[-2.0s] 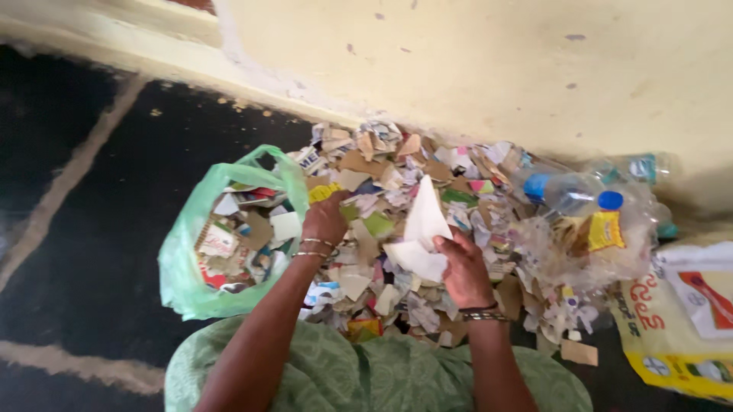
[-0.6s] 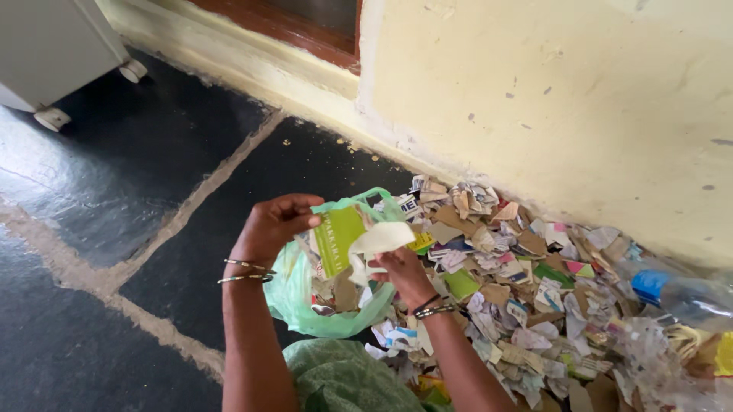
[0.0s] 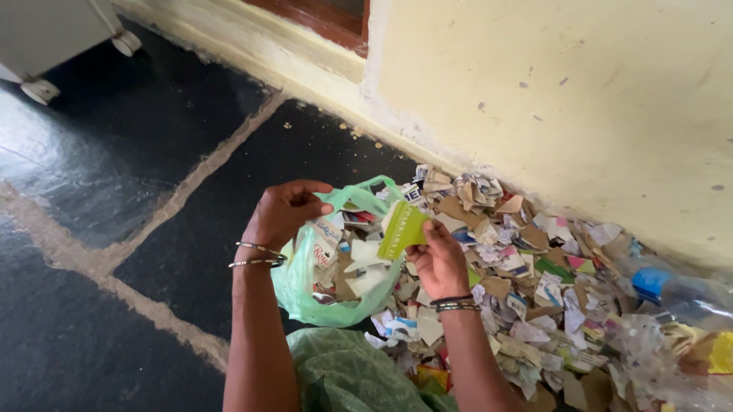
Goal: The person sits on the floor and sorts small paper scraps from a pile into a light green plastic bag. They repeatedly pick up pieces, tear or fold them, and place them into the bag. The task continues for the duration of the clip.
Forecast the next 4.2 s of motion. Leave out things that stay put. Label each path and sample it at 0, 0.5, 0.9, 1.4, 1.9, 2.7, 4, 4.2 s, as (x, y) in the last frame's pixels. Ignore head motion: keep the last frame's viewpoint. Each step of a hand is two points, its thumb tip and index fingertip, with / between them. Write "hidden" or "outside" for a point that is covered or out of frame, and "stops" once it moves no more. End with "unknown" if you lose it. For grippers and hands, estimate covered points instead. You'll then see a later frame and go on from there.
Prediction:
light green plastic bag: (334, 257) (335, 239) stops
lime green printed card: (402, 231) (324, 260) stops
bunch of white and printed paper scraps: hidden hidden hidden hidden hidden (546, 325) (508, 292) (433, 256)
left hand: (331, 211)/(331, 192) (343, 220)/(339, 221) (364, 221)/(362, 209) (474, 288)/(481, 276) (472, 282)/(478, 274) (491, 300)/(497, 291) (359, 236)/(351, 240) (334, 238)/(335, 226)
right hand: (431, 226)/(423, 224) (382, 257)/(391, 232) (398, 257)/(391, 241) (566, 351)/(566, 334) (506, 342)/(501, 323) (579, 339)/(581, 331) (523, 302)/(525, 295) (449, 270)/(454, 253)

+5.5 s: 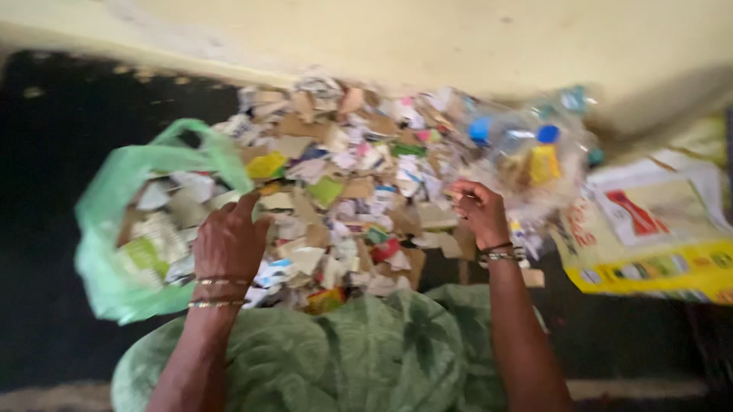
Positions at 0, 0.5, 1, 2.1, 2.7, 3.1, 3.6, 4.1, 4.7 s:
brown cardboard piece: hidden (409, 229) (389, 229) (332, 219) (329, 220) (329, 214) (328, 216) (330, 214) (337, 224)
bunch of cardboard and paper scraps: hidden hidden hidden hidden hidden hidden (389, 250) (406, 227) (406, 232)
beige rectangular card scrap: hidden hidden hidden hidden hidden (406, 225) (403, 190) stops
left hand: (269, 223)/(257, 196) (323, 240)/(316, 217) (364, 245)/(356, 229) (338, 226)/(327, 214) (334, 227)/(317, 222) (333, 221)/(324, 209) (333, 220)/(321, 212) (333, 219)/(323, 206) (339, 226)/(331, 222)
right hand: (458, 198)/(455, 188) (433, 240)/(428, 213) (411, 243)/(407, 244) (417, 242)/(419, 235) (377, 266)/(389, 240) (427, 222)/(425, 215) (368, 283)/(394, 247) (402, 237)/(404, 221) (407, 228)/(404, 226)

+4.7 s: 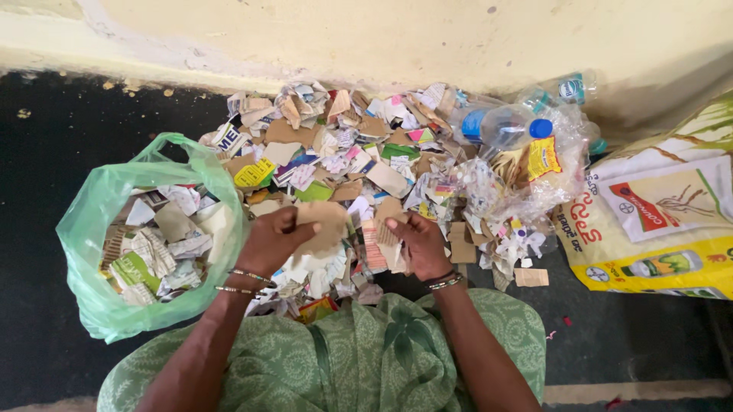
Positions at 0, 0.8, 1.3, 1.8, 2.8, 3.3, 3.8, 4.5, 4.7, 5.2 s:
brown cardboard piece: (321, 225) (317, 220) (156, 232) (160, 222) stops
bunch of cardboard and paper scraps: (391, 229) (300, 260) (144, 279) (140, 252) stops
orange striped card scrap: (373, 246) (361, 230) (353, 220) (353, 220) (353, 220) hidden hidden hidden hidden hidden
small bunch of cardboard and white scraps: hidden hidden hidden hidden hidden hidden (333, 234) (206, 223) (175, 288) (175, 288)
tan cardboard scrap: hidden hidden hidden hidden hidden hidden hidden (369, 242) (387, 229) (294, 248)
left hand: (317, 229)/(311, 225) (292, 221)/(283, 231) (60, 261)/(52, 223) (58, 237)/(39, 215) (257, 203)/(250, 192) (281, 213)/(277, 195) (329, 237)/(313, 218) (224, 222)/(202, 202) (278, 227)/(269, 209) (290, 241)/(291, 223)
right hand: (392, 224)/(390, 223) (315, 236)/(314, 229) (160, 250)/(171, 223) (183, 282)/(163, 259) (448, 242)/(451, 232) (402, 241)/(398, 221) (361, 247)/(356, 235) (369, 255)/(380, 226) (398, 235)/(402, 217) (335, 233)/(332, 226)

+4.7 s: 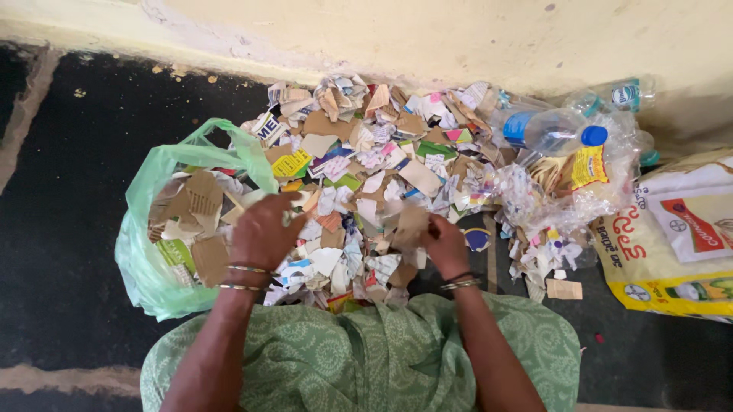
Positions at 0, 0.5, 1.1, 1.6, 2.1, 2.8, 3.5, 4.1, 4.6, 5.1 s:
tan cardboard scrap: (409, 227) (319, 236) (292, 217) (221, 206) (169, 235) (161, 236) (152, 238) hidden hidden hidden
small bunch of white and yellow scraps: hidden hidden (358, 223) (322, 216) (229, 240) hidden hidden hidden hidden hidden
blue and white paper scraps: hidden hidden hidden hidden hidden (328, 257) (234, 231) (209, 240) stops
left hand: (306, 216)/(298, 197) (316, 229)/(318, 213) (285, 207)/(289, 190) (215, 193)/(205, 180) (161, 219)/(140, 202) (210, 216)/(192, 195) (117, 197)/(114, 193) (182, 193)/(181, 188) (316, 232)/(311, 208) (324, 224)/(317, 219)
right hand: (420, 233)/(424, 216) (359, 226)/(356, 219) (367, 237)/(363, 226) (329, 210)/(325, 212) (233, 236)/(238, 207) (342, 263)/(341, 249) (232, 214)/(240, 203) (300, 318)/(275, 304) (356, 246)/(358, 238) (408, 246)/(413, 225)

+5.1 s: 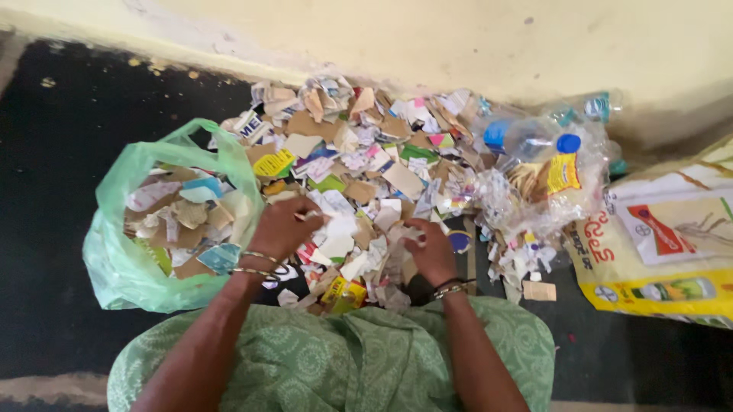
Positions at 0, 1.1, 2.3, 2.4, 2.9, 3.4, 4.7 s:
crumpled white paper scraps: (332, 223) (352, 238) (245, 219) (176, 211) (175, 226) (175, 241) hidden
left hand: (324, 220)/(316, 215) (352, 232)/(341, 230) (227, 213)/(230, 210) (170, 211)/(167, 202) (177, 189)/(172, 188) (343, 265)/(360, 252) (200, 197)/(191, 196)
right hand: (403, 244)/(408, 224) (372, 255)/(367, 237) (378, 231)/(366, 224) (384, 226)/(372, 221) (415, 222)/(414, 216) (372, 282)/(371, 265) (392, 173)/(386, 160)

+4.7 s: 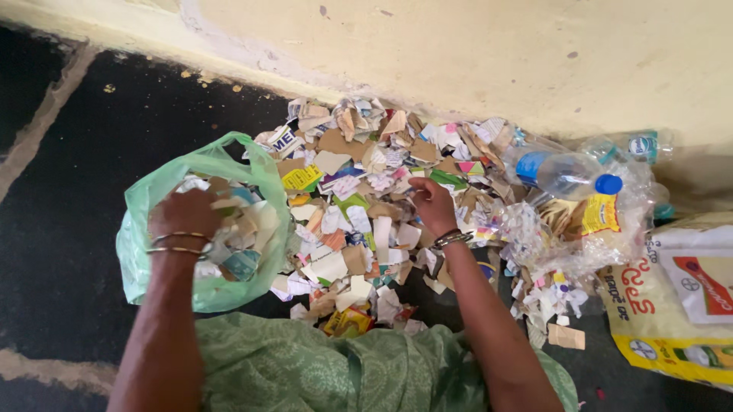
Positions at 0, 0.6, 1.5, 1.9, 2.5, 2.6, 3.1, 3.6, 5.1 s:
light green plastic bag: (204, 227) (204, 227) (204, 227) (204, 227) (204, 227) (204, 227) (212, 235) (200, 241) (198, 214)
pale grey card scrap: hidden hidden (408, 234) (398, 235) (393, 232) (396, 232) (249, 239) hidden hidden
left hand: (222, 207)/(214, 205) (333, 250)/(352, 231) (350, 233)/(353, 220) (354, 233)/(357, 225) (344, 219)/(340, 216) (304, 190)/(302, 185) (130, 200)/(118, 182) (86, 169)/(85, 167) (323, 238)/(331, 215)
right hand: (414, 194)/(409, 180) (363, 281)/(369, 274) (407, 238)/(413, 240) (399, 238)/(404, 236) (394, 239)/(398, 231) (393, 237)/(400, 223) (250, 253)/(251, 229) (174, 240)/(158, 212) (387, 278)/(403, 237)

